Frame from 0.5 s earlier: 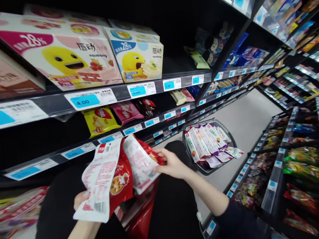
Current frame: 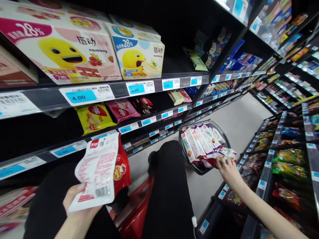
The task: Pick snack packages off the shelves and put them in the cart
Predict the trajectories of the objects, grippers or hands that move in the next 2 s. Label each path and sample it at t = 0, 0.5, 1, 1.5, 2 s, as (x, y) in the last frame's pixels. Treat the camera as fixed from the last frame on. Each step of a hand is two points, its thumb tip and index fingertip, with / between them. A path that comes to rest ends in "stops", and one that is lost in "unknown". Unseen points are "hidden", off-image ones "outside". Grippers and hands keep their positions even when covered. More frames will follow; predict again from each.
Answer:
red and white snack pouch: (101, 171) (102, 169) (106, 169) (114, 168) (132, 171)
left hand: (87, 179)/(95, 163) (86, 179)/(91, 165) (91, 176)/(98, 163) (100, 178)/(108, 163) (126, 184)/(127, 170)
right hand: (223, 165)/(217, 157) (212, 165)/(211, 162) (206, 161)/(206, 155) (211, 163)/(217, 152) (210, 173)/(210, 163)

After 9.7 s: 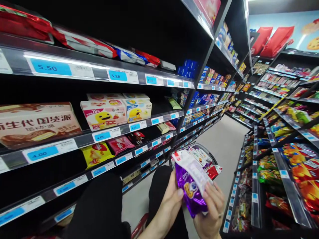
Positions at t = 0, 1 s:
left hand: (184, 187)/(180, 164) (178, 190)/(177, 169)
right hand: (196, 198)/(203, 196) (193, 207)/(193, 184)

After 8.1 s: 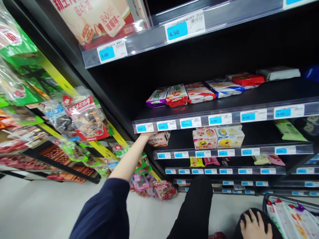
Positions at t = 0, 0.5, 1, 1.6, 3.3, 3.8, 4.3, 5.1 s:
pink strawberry cake box: (205, 139) (205, 139) (201, 138) (195, 137) (206, 136) stops
blue and cream cake box: (230, 137) (230, 137) (230, 137) (230, 137) (229, 134) (231, 133) (234, 133) (234, 132)

